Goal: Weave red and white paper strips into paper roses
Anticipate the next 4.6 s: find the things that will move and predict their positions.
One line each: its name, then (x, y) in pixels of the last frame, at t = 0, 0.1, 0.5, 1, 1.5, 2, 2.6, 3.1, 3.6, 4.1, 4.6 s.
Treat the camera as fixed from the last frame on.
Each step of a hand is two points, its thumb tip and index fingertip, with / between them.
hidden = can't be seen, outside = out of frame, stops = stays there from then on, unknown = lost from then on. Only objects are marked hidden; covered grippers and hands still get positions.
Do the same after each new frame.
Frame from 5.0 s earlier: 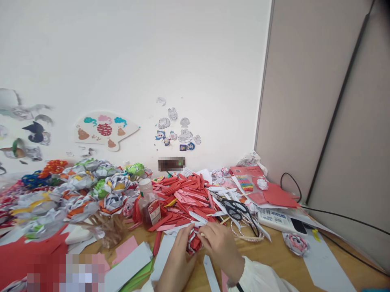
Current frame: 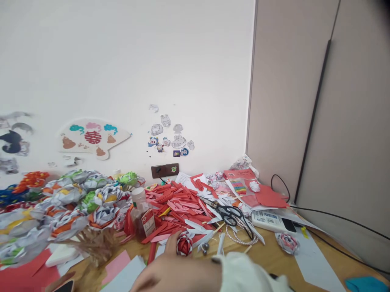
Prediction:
red and white woven paper rose: hidden (180, 247) (184, 246) (186, 249) (187, 249) (187, 248) (187, 249) (187, 250) (184, 247) (189, 253) (189, 251)

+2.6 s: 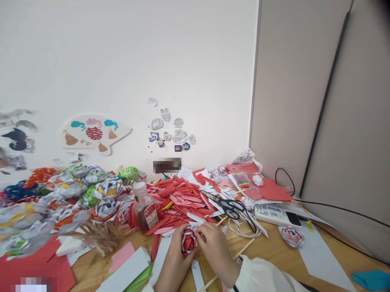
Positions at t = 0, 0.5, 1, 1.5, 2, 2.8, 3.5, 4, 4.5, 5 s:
left hand: (190, 245)/(188, 226) (191, 247)/(189, 226) (189, 247)/(189, 227) (193, 256)/(191, 229) (193, 252)/(191, 229) (193, 252)/(192, 229) (194, 249)/(192, 229) (193, 251)/(192, 229) (194, 251)/(192, 228) (192, 243)/(186, 224)

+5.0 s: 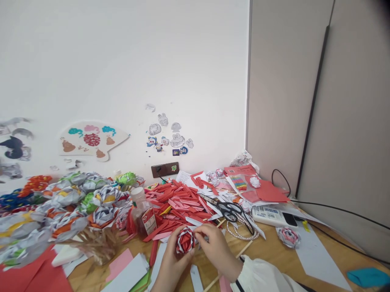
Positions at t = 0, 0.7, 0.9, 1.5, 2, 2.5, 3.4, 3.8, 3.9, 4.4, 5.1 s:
red and white woven paper rose: (185, 241) (180, 239) (177, 239) (186, 245) stops
left hand: (190, 248)/(184, 228) (186, 243)/(178, 224) (185, 242)/(173, 226) (186, 253)/(186, 229) (187, 253)/(188, 230) (187, 253)/(188, 230) (186, 254)/(188, 230) (186, 256)/(189, 231) stops
right hand: (198, 233)/(193, 237) (195, 241)/(187, 238) (194, 245)/(184, 242) (197, 236)/(194, 238) (198, 236)/(195, 241) stops

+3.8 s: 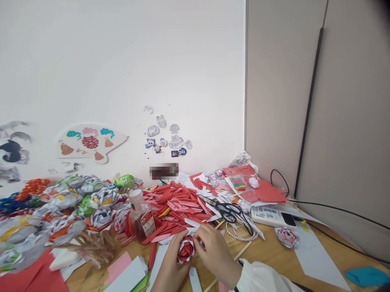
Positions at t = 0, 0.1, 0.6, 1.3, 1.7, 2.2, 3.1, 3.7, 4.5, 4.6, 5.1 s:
red and white woven paper rose: (186, 249) (186, 249) (187, 251) (187, 249) (185, 249) (181, 244) (188, 249) (189, 249) (189, 250) (189, 249) (187, 247)
left hand: (185, 259)/(188, 233) (184, 259)/(188, 234) (184, 262)/(190, 234) (183, 260)/(188, 234) (186, 257)/(185, 232) (187, 249)/(177, 227) (189, 258)/(192, 234) (187, 259)/(192, 233) (189, 259)/(194, 234) (189, 258)/(193, 233) (187, 256)/(190, 232)

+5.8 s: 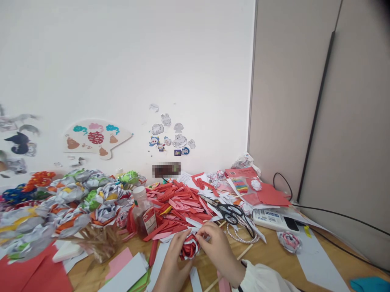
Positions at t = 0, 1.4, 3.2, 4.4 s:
red and white woven paper rose: (190, 247) (191, 248) (184, 237) (187, 245)
right hand: (199, 234)/(196, 240) (199, 237)/(197, 244) (197, 234)/(192, 232) (196, 240)/(195, 243)

